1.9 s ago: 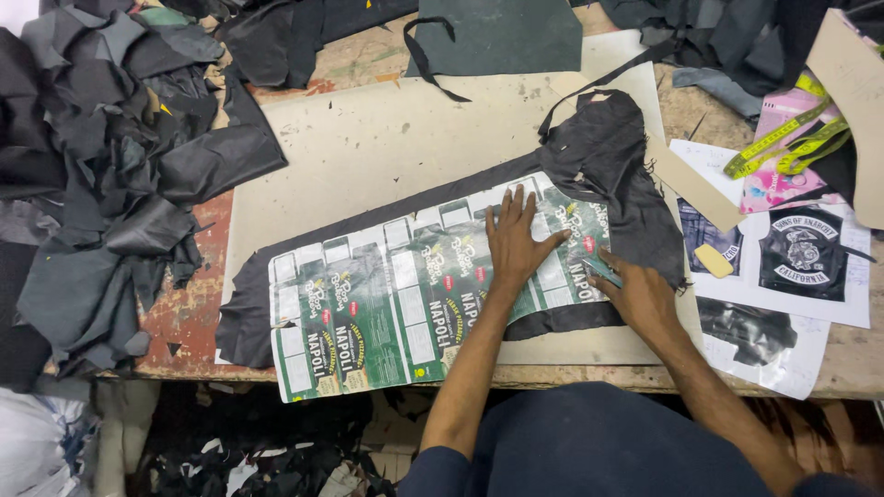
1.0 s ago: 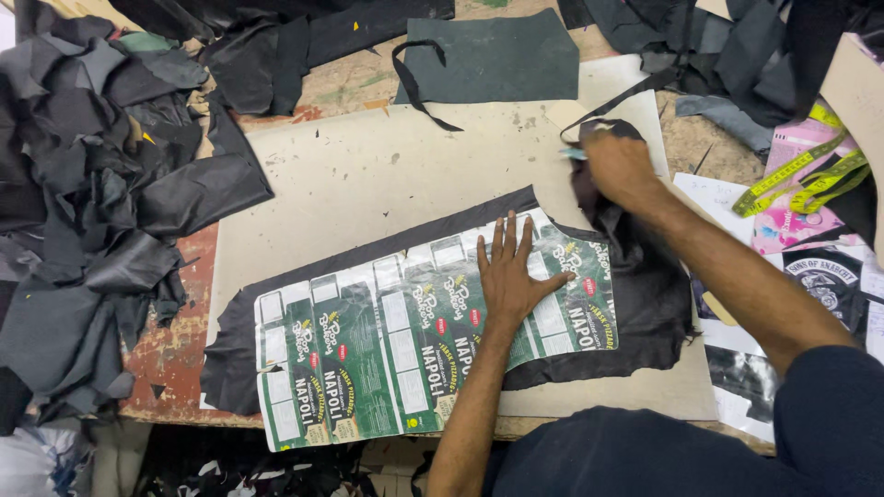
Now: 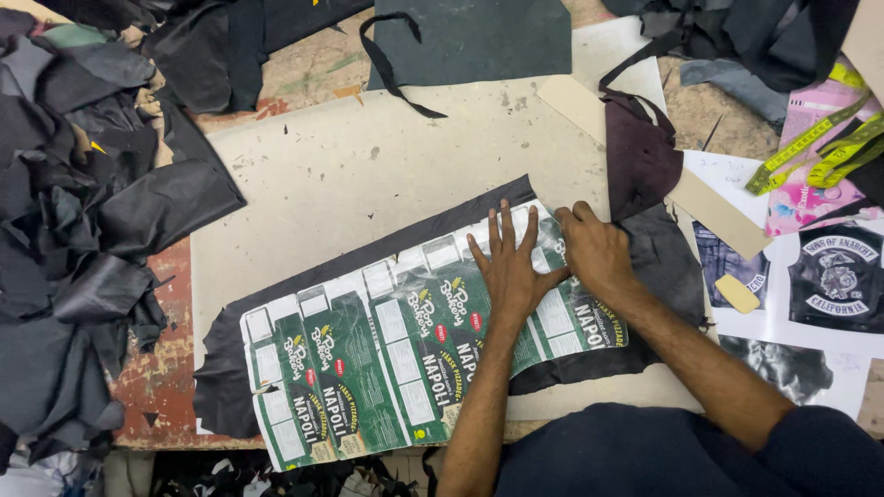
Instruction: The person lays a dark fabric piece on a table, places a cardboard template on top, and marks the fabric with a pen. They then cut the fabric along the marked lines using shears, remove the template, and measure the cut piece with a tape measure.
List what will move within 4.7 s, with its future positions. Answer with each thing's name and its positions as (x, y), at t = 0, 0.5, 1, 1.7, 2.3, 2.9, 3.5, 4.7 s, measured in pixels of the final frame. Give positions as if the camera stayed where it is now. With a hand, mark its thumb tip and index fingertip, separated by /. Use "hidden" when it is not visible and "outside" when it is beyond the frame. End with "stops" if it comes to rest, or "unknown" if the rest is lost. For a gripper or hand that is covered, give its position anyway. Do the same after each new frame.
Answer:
green printed cardboard template: (425, 335) (425, 335) (425, 335) (425, 335) (425, 335) (425, 335) (425, 335) (383, 302)
teal cutting knife: hidden hidden hidden (618, 269) (617, 273) (430, 275) (272, 277) (474, 387)
large black leather hide: (580, 366) (580, 366) (658, 281) (445, 311) stops
left hand: (573, 277)/(533, 209) (581, 277)/(532, 209) (580, 273)/(531, 204) (567, 255)/(526, 198) (323, 338)/(281, 338) (293, 337)/(251, 336) (301, 342)/(250, 338) (179, 269)/(175, 257)
right hand: (566, 233)/(561, 215) (620, 246)/(595, 227) (677, 240)/(637, 220) (616, 277)/(617, 256) (606, 290)/(605, 255) (308, 298)/(285, 302) (299, 323)/(294, 328) (467, 394)/(471, 378)

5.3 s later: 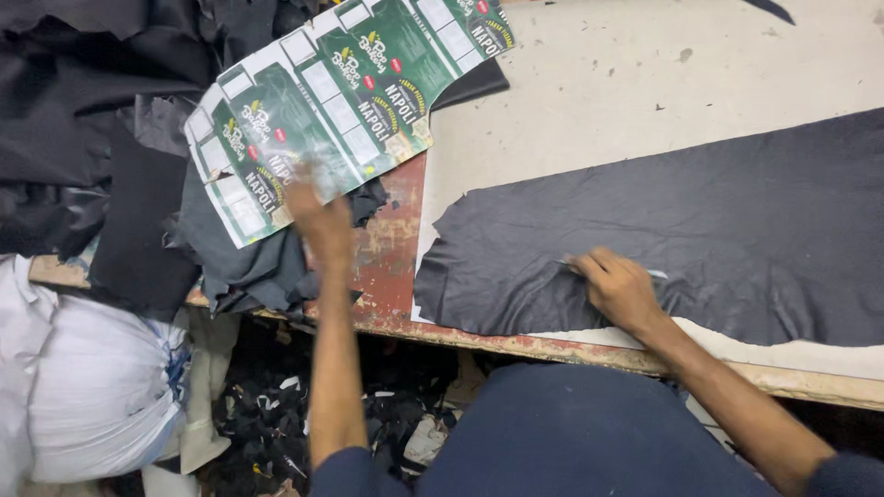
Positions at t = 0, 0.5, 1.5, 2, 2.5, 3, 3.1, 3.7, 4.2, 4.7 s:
teal cutting knife: (635, 271) (557, 234) (817, 233) (797, 230) outside outside outside hidden hidden outside
long black cut leather panel: hidden hidden hidden hidden hidden hidden hidden (848, 162) (808, 194) outside
left hand: (330, 188)/(305, 170) (495, 255)/(485, 213) (495, 259)/(477, 211) (736, 255)/(744, 177) (720, 264)/(718, 175) (849, 218)/(856, 181) outside outside outside (864, 240)/(836, 177)
right hand: (580, 270)/(574, 262) (510, 252)/(498, 240) (742, 243)/(726, 228) (710, 246)/(701, 227) outside outside outside outside outside outside

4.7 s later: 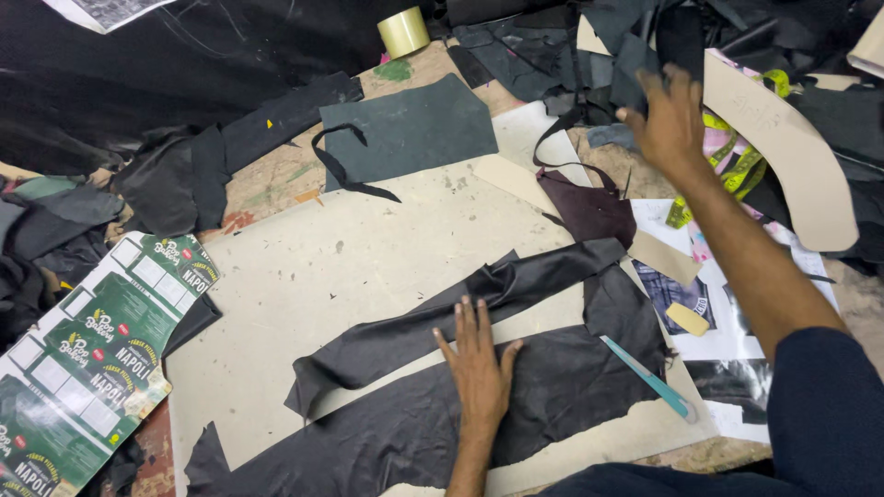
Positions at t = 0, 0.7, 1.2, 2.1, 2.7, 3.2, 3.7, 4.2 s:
long black cut leather panel: (449, 320) (449, 320) (449, 320) (339, 324) (442, 440) hidden hidden hidden
long grey leather panel: (638, 76) (565, 97) (443, 196) (461, 311) (375, 416) (381, 405) (382, 393) (383, 392)
left hand: (518, 341)/(475, 302) (567, 200)/(500, 127) (351, 269)/(358, 258) (394, 349)/(382, 332) (304, 493)/(288, 459) (318, 455)/(300, 443) (306, 451)/(291, 447) (288, 462)/(282, 447)
right hand: (624, 121)/(641, 80) (623, 97)/outside (614, 113)/(626, 68) (549, 295)/(538, 266) (448, 429)/(441, 375) (444, 430)/(434, 374) stops

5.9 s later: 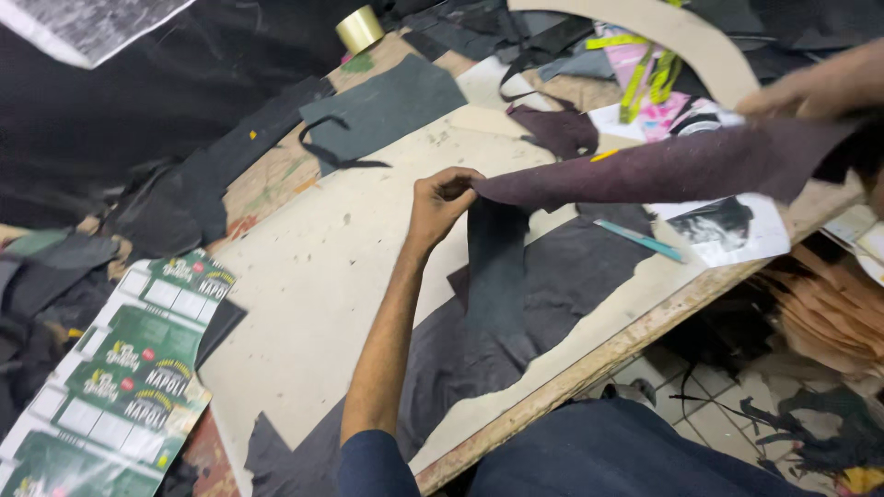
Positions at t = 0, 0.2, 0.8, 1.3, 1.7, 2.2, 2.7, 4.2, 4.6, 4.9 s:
teal cutting knife: (641, 240) (641, 240) (641, 240) (641, 240) (600, 235) hidden hidden (654, 183) stops
large black leather hide: (470, 359) (470, 359) (470, 359) (470, 359) (497, 316) (382, 285) outside hidden hidden hidden
long black cut leather panel: (635, 173) (647, 218) outside (750, 1) hidden hidden hidden outside stops
long grey leather panel: (497, 269) (527, 198) outside hidden hidden hidden hidden hidden hidden hidden
thin black leather strip: (320, 149) (320, 149) (320, 149) (320, 149) (320, 149) (320, 149) (320, 149) (335, 144) (355, 115) (355, 115)
grey-green rectangular leather piece: (387, 110) (387, 110) (387, 110) (387, 110) (387, 110) (387, 110) (387, 110) (377, 143) (359, 153) (359, 153)
left hand: (476, 189)/(481, 177) (505, 133)/(511, 116) outside (602, 189)/(602, 163) (448, 324)/(426, 322) (314, 331)/(307, 345) outside (319, 136)/(321, 129) (532, 106)/(538, 74) (723, 123)/(713, 72)
right hand: (721, 156)/(693, 93) (766, 293)/(720, 242) outside (778, 31)/outside (616, 266)/(590, 249) (648, 211)/(641, 189) (683, 230)/(678, 213) (584, 272)/(589, 227) (768, 170)/(790, 100) (777, 111)/(764, 33)

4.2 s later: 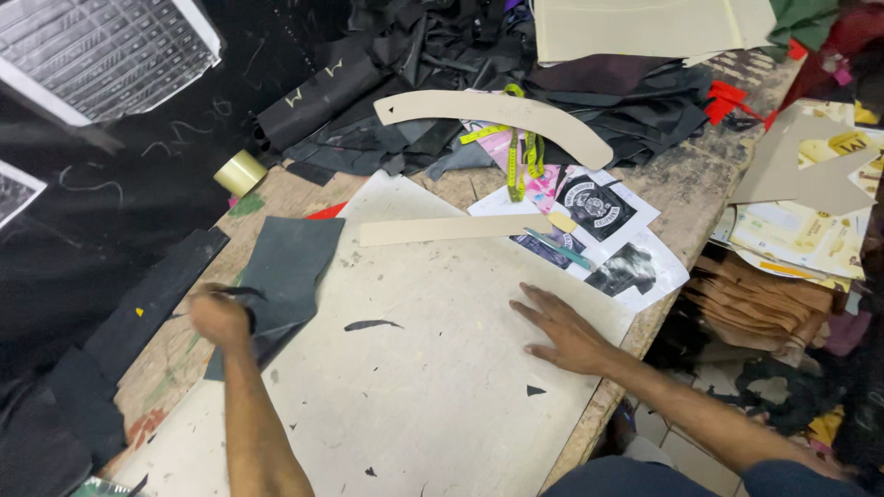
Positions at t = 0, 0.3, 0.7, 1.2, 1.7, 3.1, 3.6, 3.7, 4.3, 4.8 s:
thin black leather strip: (238, 294) (250, 265) stops
grey-green rectangular leather piece: (283, 283) (262, 300) stops
stack of dark leather pieces: (635, 113) (635, 113) (635, 113) (613, 103) (613, 103) (435, 323) stops
small black notched leather pieces: hidden hidden hidden hidden hidden (417, 315) (426, 320) (426, 320) (426, 320) (364, 301)
yellow tape measure: (521, 155) (521, 155) (521, 155) (521, 155) (521, 155) (521, 155) (510, 191) (508, 192) (510, 194) (498, 198)
left hand: (217, 292)/(218, 283) (427, 204)/(422, 176) (589, 176)/(564, 138) (583, 181)/(568, 168) (613, 154)/(584, 141) (445, 368)/(419, 348) (371, 353)/(350, 347) (344, 351)/(340, 342) (357, 339)/(324, 311) (422, 403)/(344, 415)
right hand: (527, 345)/(516, 301) (637, 207)/(630, 151) (624, 158)/(590, 104) (613, 101)/(601, 78) (633, 137)/(604, 107) (464, 286)/(458, 293) (520, 239)/(506, 221) (505, 242)/(489, 228) (458, 233)/(437, 237) (381, 296)/(370, 282)

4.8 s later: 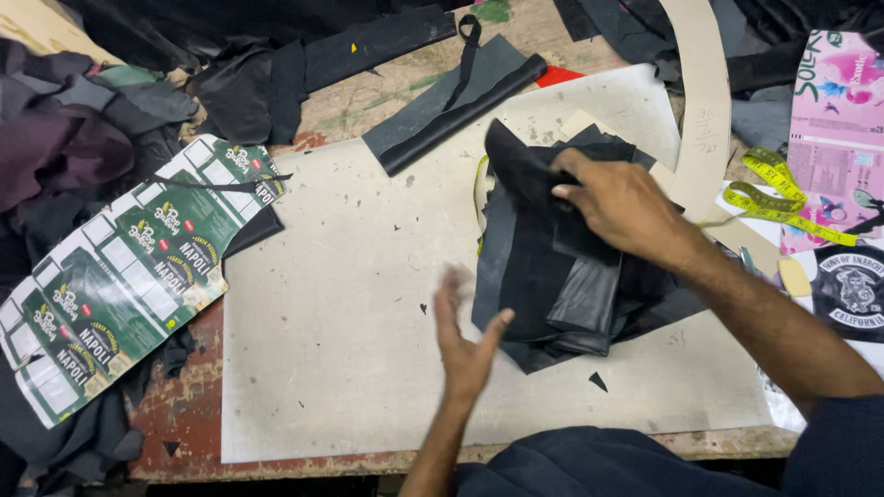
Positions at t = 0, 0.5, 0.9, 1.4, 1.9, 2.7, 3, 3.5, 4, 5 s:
small black notched leather pieces: (546, 186) (409, 437) (352, 364) (305, 405) outside stops
folded black leather piece with chalk mark: (580, 283) (580, 283) (564, 239) (466, 224) (295, 345) (254, 330) (326, 304) (227, 296) (104, 368) (274, 310)
left hand: (512, 309)/(448, 261) (382, 389)/(376, 383) (319, 331)/(310, 322) (320, 322)/(320, 316) (322, 327)/(323, 319) (237, 251)/(234, 243) (332, 251)/(307, 215) (222, 235)/(207, 227) (196, 284)/(164, 277) (198, 322)/(206, 296)
right hand: (559, 195)/(560, 173) (538, 308)/(532, 274) (610, 228)/(630, 207) (563, 136)/(567, 100) (367, 404)/(364, 364) (415, 181)/(417, 190) (395, 211)/(395, 226) (340, 186)/(332, 152) (333, 215)/(316, 159) (411, 128)/(406, 119)

